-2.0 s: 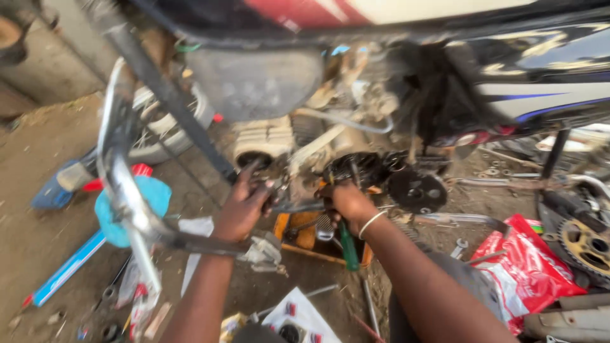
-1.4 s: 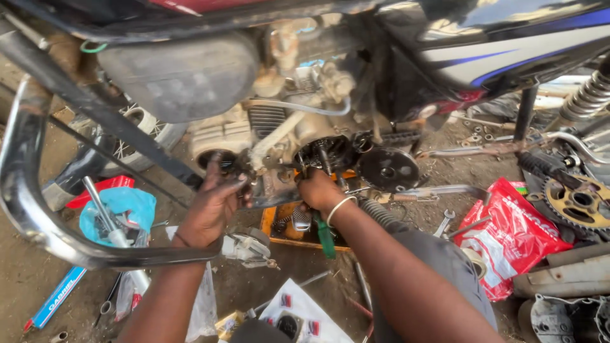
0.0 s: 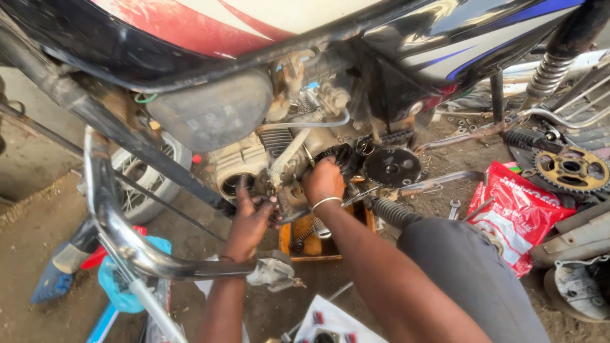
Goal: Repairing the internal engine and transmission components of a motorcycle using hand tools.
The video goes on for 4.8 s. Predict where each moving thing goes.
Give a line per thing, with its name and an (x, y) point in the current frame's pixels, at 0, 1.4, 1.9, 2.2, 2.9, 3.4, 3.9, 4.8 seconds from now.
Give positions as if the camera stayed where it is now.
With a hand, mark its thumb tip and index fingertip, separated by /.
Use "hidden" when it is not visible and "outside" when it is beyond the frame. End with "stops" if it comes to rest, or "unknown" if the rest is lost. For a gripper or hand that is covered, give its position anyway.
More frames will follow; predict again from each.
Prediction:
green-handled screwdriver: (319, 177) (361, 182) (336, 228) (330, 214) (319, 217) (316, 222) (324, 223) (316, 217)
left hand: (273, 200)/(242, 177) (322, 195)/(309, 172) (322, 207)/(318, 197) (313, 196)/(317, 191) (234, 275)/(229, 265) (210, 215)/(219, 208) (190, 218)/(186, 203) (258, 195)/(240, 173)
right hand: (311, 170)/(325, 167) (311, 172)/(323, 159) (306, 188)/(307, 181) (307, 171)/(306, 167) (303, 172)/(305, 170) (292, 183)/(299, 186) (295, 169)/(297, 175) (289, 181)/(291, 179)

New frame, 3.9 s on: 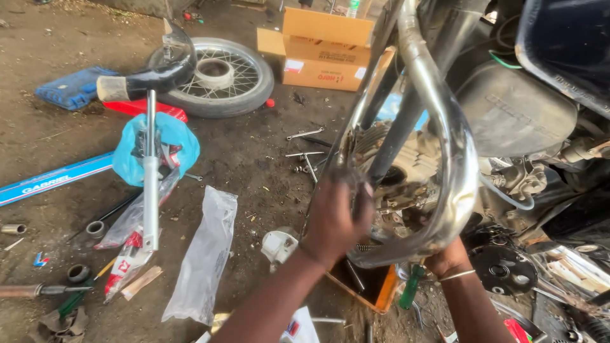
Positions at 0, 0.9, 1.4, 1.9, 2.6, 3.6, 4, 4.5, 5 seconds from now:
green-handled screwdriver: (416, 274) (434, 271) (436, 275) (438, 272) (438, 279) (444, 273) (445, 274) (444, 274) (442, 280)
left hand: (372, 191)/(369, 173) (421, 216)/(402, 179) (412, 216)/(393, 178) (399, 230)/(396, 182) (425, 218)/(405, 197) (415, 215)/(399, 185) (414, 217)/(394, 180) (416, 211)/(397, 179) (417, 212)/(401, 180)
right hand: (432, 211)/(419, 215) (433, 220)/(435, 220) (440, 222)/(439, 214) (439, 219)/(437, 209) (445, 213)/(447, 209) (444, 221)/(447, 225) (444, 218)/(443, 214) (444, 217)/(442, 214) (441, 217)/(440, 208)

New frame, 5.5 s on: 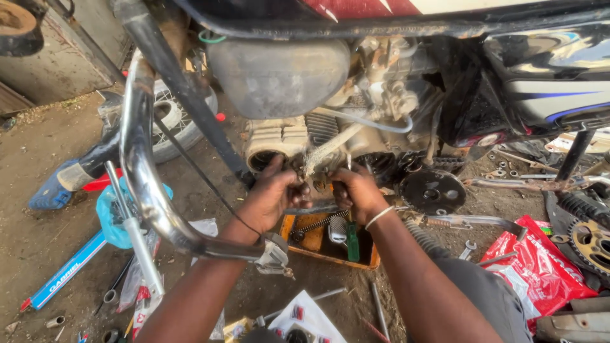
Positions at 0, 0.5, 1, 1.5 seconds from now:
green-handled screwdriver: (351, 224) (351, 231) (345, 213) (349, 236)
right hand: (331, 174)/(332, 174) (326, 173)/(326, 166) (325, 177)/(351, 166) (328, 176)/(347, 165)

